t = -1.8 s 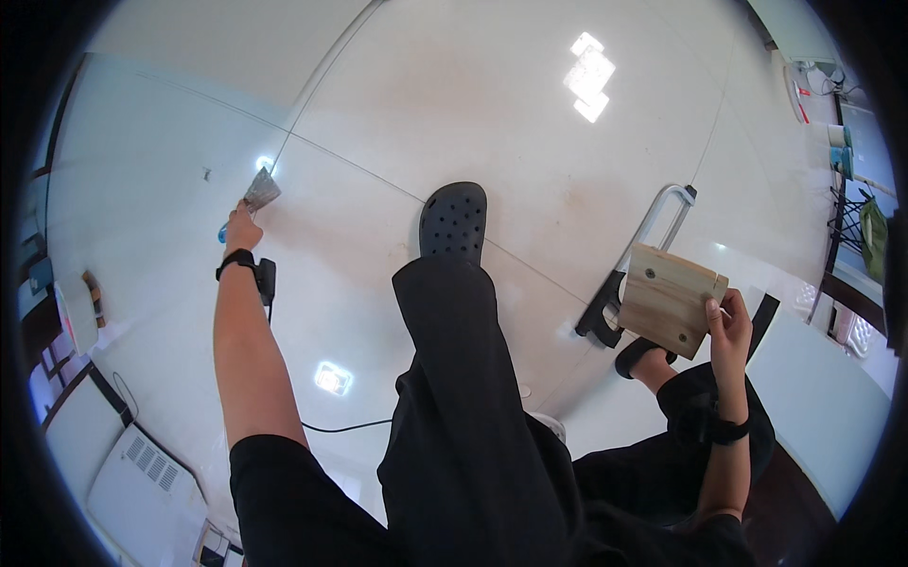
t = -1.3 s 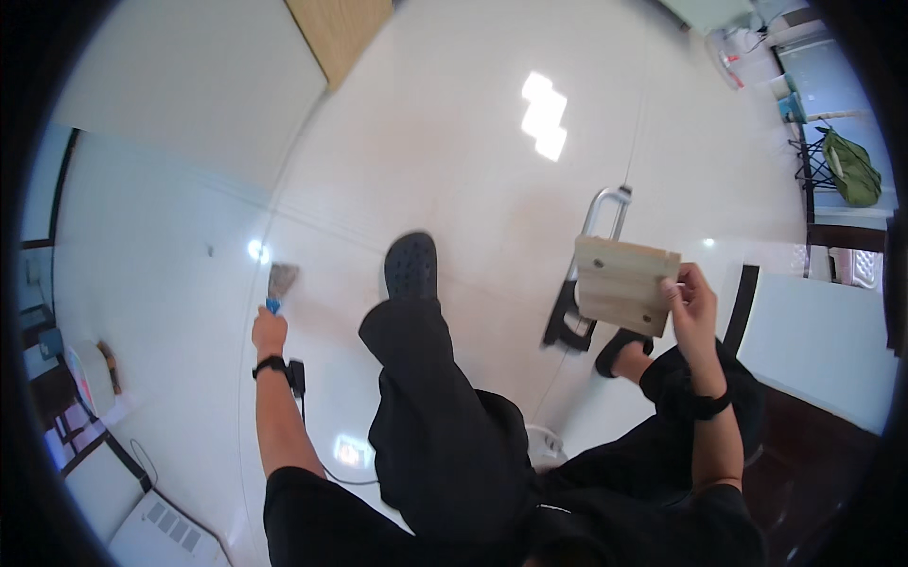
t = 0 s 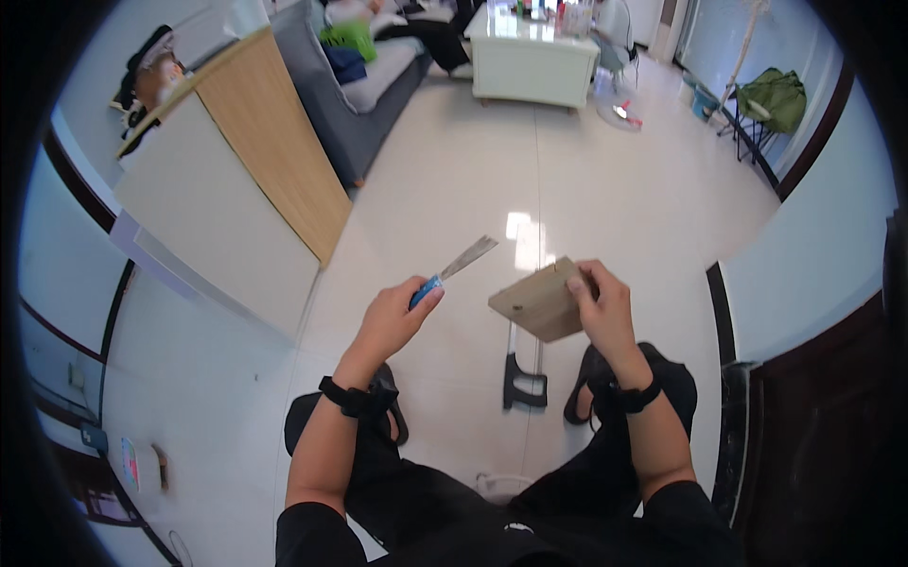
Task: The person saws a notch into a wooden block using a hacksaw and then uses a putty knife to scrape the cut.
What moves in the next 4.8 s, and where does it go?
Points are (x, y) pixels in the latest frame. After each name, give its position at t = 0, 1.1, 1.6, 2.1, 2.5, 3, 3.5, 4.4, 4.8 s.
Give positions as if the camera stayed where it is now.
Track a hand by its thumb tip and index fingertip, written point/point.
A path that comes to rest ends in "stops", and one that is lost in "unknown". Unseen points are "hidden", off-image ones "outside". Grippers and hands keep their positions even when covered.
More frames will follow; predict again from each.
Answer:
putty knife with blue handle: (443, 276) (439, 314) (439, 331) (430, 309) (434, 295) (436, 278) (432, 264) (501, 318) (501, 318)
square wooden block with two screws: (543, 299) (520, 322) (524, 357) (512, 354) (502, 340) (498, 325) (487, 318) (458, 349) (397, 332)
left hand: (440, 292)/(427, 290) (435, 334)/(429, 305) (436, 344)/(428, 323) (419, 314)/(423, 291) (428, 302)/(437, 286) (450, 311)/(440, 286) (476, 332)/(458, 302) (445, 356)/(425, 349) (390, 339)/(369, 334)
right hand: (574, 280)/(574, 272) (533, 301)/(530, 288) (519, 320)/(514, 313) (509, 317)/(505, 310) (514, 307)/(511, 299) (520, 295)/(517, 285) (514, 292)/(509, 283) (567, 249)/(553, 243) (504, 304)/(505, 303)

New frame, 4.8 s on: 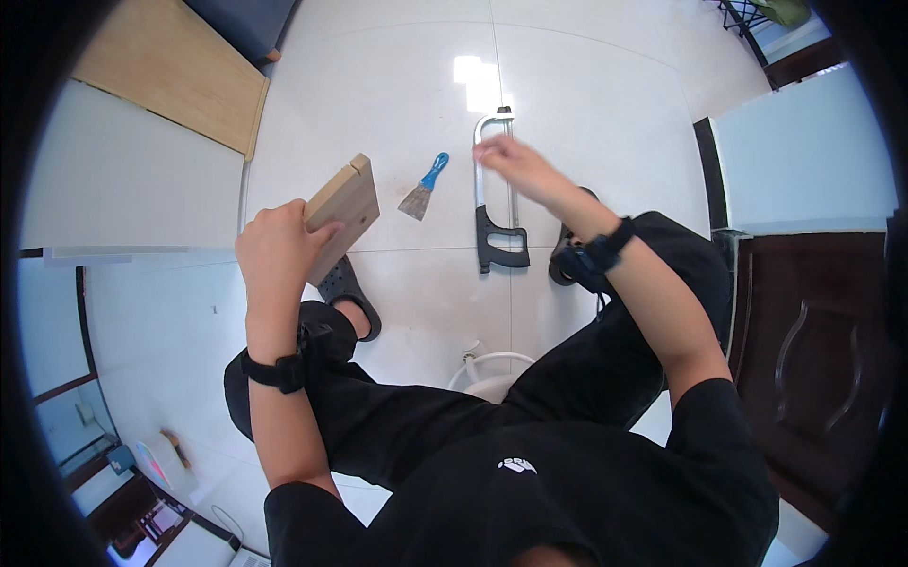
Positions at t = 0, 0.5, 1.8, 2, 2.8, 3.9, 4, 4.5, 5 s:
putty knife with blue handle: (424, 186) (430, 189) (582, 144) (600, 139) (609, 149) (591, 157) (599, 153) (605, 171) (712, 156)
square wooden block with two screws: (338, 217) (419, 294) (433, 202) (446, 202) (447, 201) (453, 196) (454, 195) (475, 172) (471, 202)
left hand: (331, 228)/(302, 231) (379, 315)/(376, 314) (427, 216)/(389, 216) (440, 219)/(400, 221) (447, 216)/(409, 220) (441, 215)/(405, 220) (440, 213)/(405, 217) (460, 197)/(429, 200) (457, 217)/(446, 218)
right hand: (477, 154)/(477, 151) (434, 191)/(451, 200) (608, 36)/(605, 86) (617, 33)/(634, 91) (619, 45)/(627, 101) (557, 90)/(550, 149) (552, 106)/(545, 160) (548, 255)/(560, 256) (609, 236)/(623, 252)

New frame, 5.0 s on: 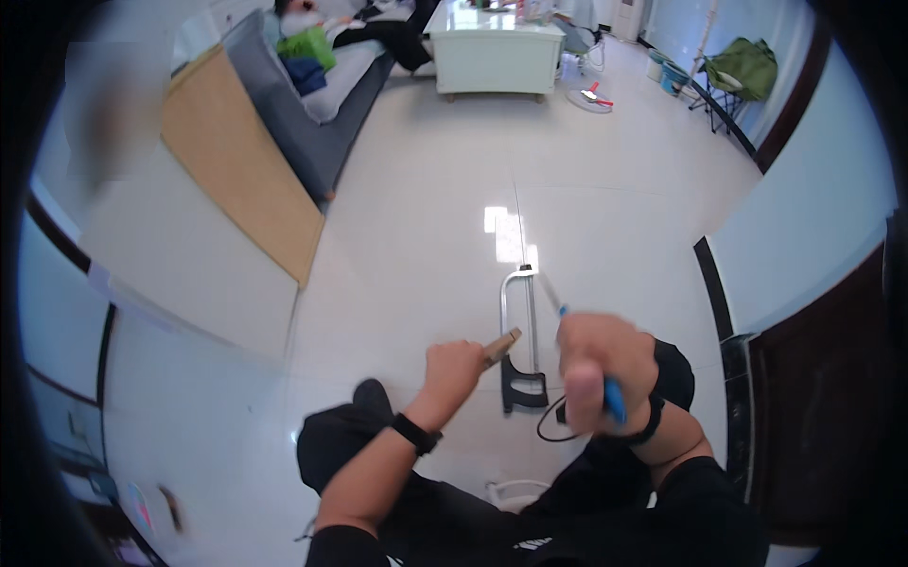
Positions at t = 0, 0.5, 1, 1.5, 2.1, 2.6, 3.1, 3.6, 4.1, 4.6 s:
putty knife with blue handle: (566, 315) (552, 308) (516, 338) (531, 300) (586, 202) (591, 212) (616, 213) (553, 250) (532, 311) (524, 328)
square wooden block with two screws: (495, 349) (474, 324) (446, 274) (414, 297) (392, 99) (394, 186) (398, 245) (401, 284) (374, 300) (389, 308)
left hand: (484, 360)/(475, 361) (464, 335)/(438, 322) (428, 291)/(432, 275) (383, 292)/(395, 285) (322, 80)/(374, 44) (310, 10)/outside (265, 16)/outside (366, 270)/(372, 261) (339, 283)/(352, 283) (354, 292)/(360, 284)
right hand: (547, 353)/(571, 364) (498, 322)/(508, 303) (504, 267)/(511, 280) (569, 238)/(543, 269) (588, 225)/(572, 210) (569, 227)/(583, 253) (596, 200)/(588, 245) (560, 262)/(559, 293) (551, 317)/(553, 304) (541, 329)/(540, 315)

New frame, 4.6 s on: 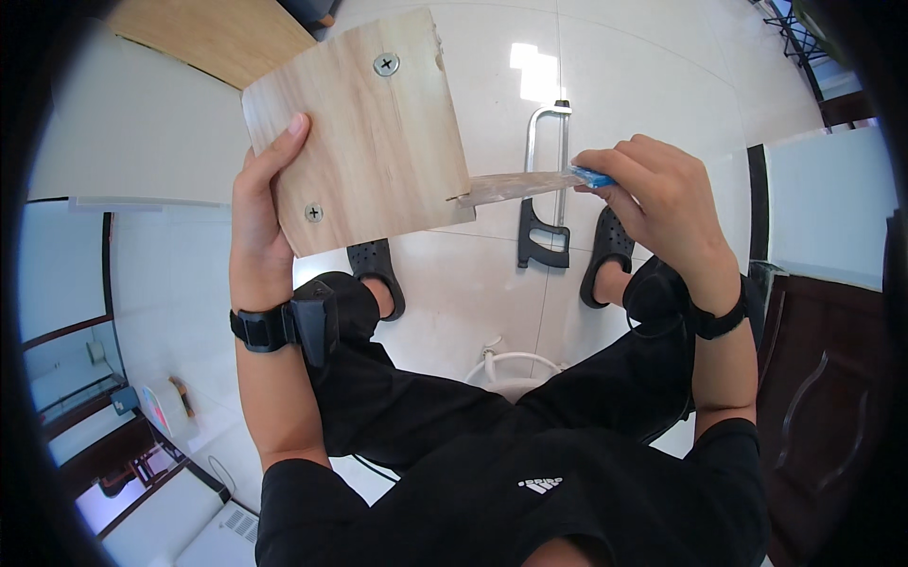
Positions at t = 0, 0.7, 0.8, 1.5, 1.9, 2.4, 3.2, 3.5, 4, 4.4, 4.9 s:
putty knife with blue handle: (567, 179) (568, 187) (568, 186) (577, 180) (600, 179) (604, 183) (597, 192) (596, 193) (590, 178) (559, 192) (552, 192)
square wooden block with two screws: (362, 135) (375, 139) (376, 138) (376, 135) (368, 134) (373, 134) (377, 136) (391, 140) (390, 140) (394, 152) (399, 153)
left hand: (301, 117)/(324, 106) (316, 115)/(335, 109) (317, 114)/(336, 107) (316, 109)/(335, 102) (309, 106)/(334, 100) (312, 108)/(333, 105) (317, 110)/(336, 105) (331, 109)/(361, 107) (341, 114)/(367, 110) (368, 124)/(370, 130) (384, 128)/(379, 137)
right hand: (592, 185)/(595, 164) (596, 189)/(596, 171) (595, 189)/(595, 172) (606, 180)/(608, 166) (622, 186)/(621, 168) (622, 187)/(618, 167) (614, 198)/(604, 170) (603, 198)/(604, 180) (586, 191)/(607, 186) (565, 198)/(599, 188) (555, 199)/(587, 188)

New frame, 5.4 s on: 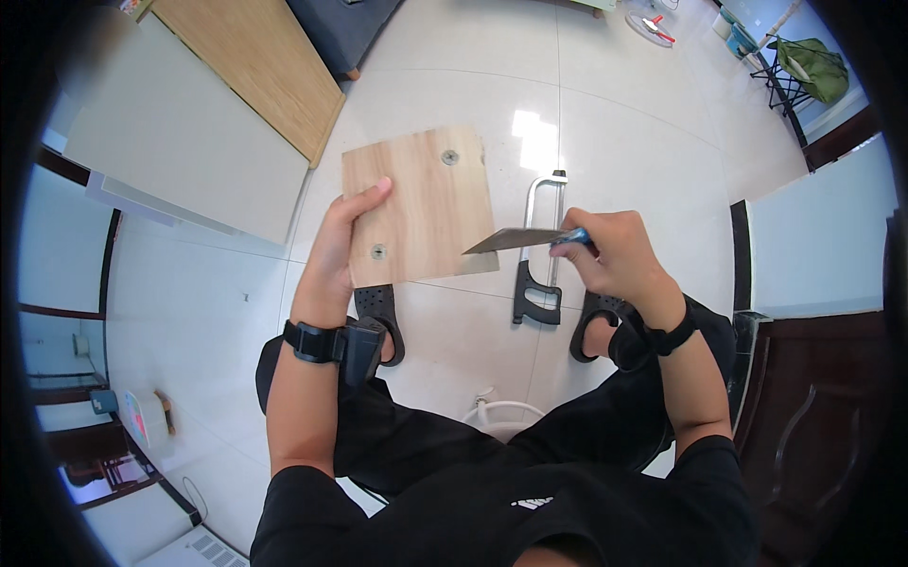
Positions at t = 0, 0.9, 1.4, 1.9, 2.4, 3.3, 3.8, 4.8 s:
putty knife with blue handle: (553, 237) (583, 205) (570, 222) (569, 231) (569, 235) (576, 201) (572, 201) (566, 207)
square wooden block with two screws: (420, 207) (397, 187) (400, 192) (407, 189) (417, 187) (432, 180) (437, 180) (455, 189)
left hand: (388, 177)/(405, 182) (352, 165)/(372, 163) (357, 167)/(379, 168) (359, 166)/(380, 162) (350, 164)/(392, 145) (385, 163)/(414, 161) (385, 164)/(416, 158) (414, 169)/(440, 175)
right hand: (551, 252)/(576, 244) (582, 220)/(600, 215) (571, 229)/(591, 223) (570, 232)/(577, 224) (548, 246)/(543, 237) (558, 216)/(549, 220) (558, 218)/(545, 221) (551, 224)/(557, 217)

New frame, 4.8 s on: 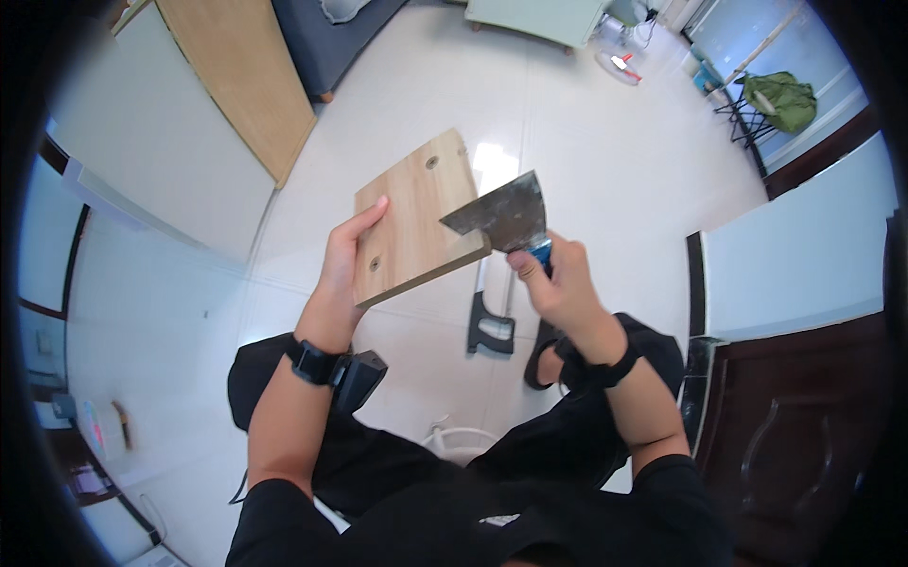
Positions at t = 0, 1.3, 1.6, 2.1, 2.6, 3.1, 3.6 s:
putty knife with blue handle: (522, 238) (531, 242) (528, 234) (536, 243) (530, 233) (554, 250) (552, 230)
square wooden block with two screws: (418, 218) (424, 212) (421, 211) (427, 213) (427, 209) (423, 215) (437, 202)
left hand: (382, 197)/(405, 204) (378, 190)/(404, 198) (381, 193)/(408, 198) (384, 193)/(409, 198) (384, 187)/(407, 194) (376, 189)/(393, 189) (394, 216)/(407, 204)
right hand: (508, 254)/(513, 247) (513, 262)/(505, 257) (514, 252)/(515, 258) (519, 256)/(513, 270) (519, 245)/(512, 270) (532, 259)/(541, 256) (527, 244)/(526, 237)

